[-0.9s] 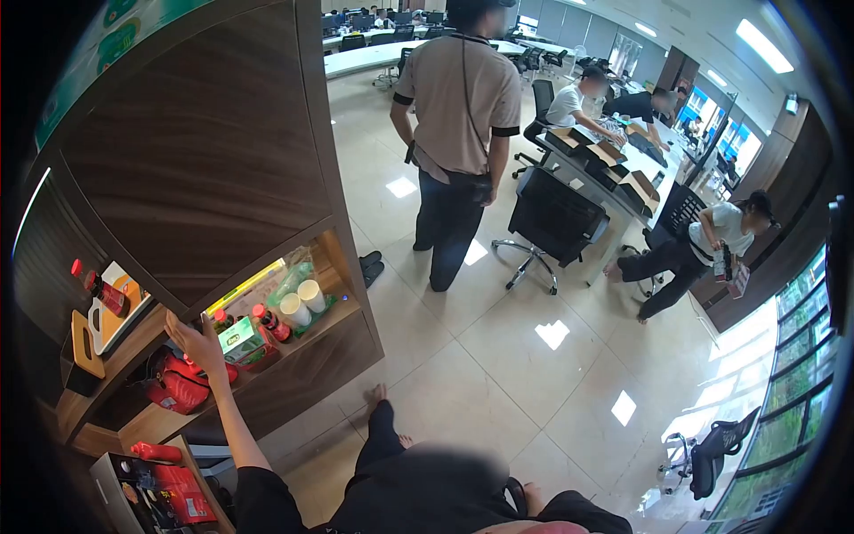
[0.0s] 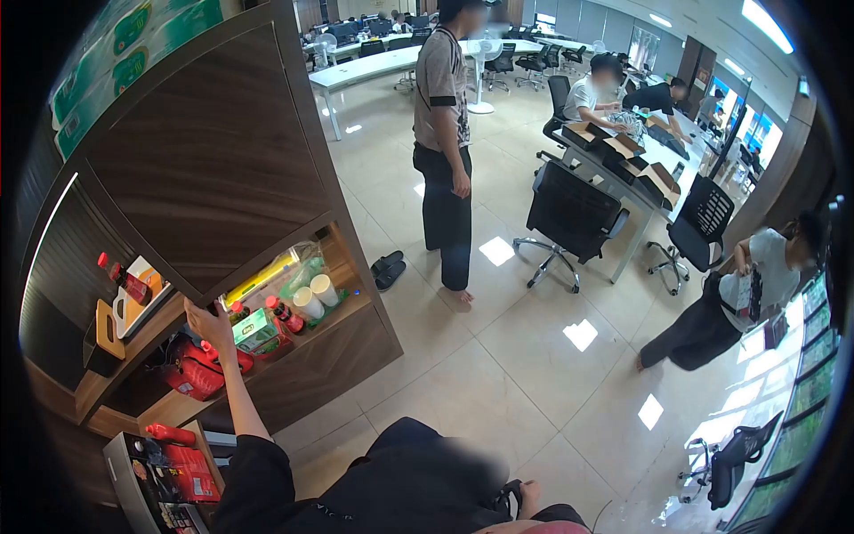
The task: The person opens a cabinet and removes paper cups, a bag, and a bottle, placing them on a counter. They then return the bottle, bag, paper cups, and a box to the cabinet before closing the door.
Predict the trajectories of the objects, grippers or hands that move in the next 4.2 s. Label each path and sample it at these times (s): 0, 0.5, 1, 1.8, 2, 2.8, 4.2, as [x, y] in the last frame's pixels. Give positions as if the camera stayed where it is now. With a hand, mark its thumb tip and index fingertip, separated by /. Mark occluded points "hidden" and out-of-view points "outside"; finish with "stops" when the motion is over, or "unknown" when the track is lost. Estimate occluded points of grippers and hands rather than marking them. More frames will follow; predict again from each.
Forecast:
left hand: [214, 301]/[186, 293] [212, 306]/[187, 297] [204, 313]/[185, 299] [207, 312]/[186, 299] [208, 311]/[184, 299] [215, 310]/[186, 297] [355, 452]/[353, 452]
right hand: [519, 484]/[523, 485] [512, 485]/[522, 488] [494, 503]/[498, 487] [487, 471]/[492, 470] [486, 463]/[490, 461] [470, 426]/[471, 424] [480, 441]/[480, 437]

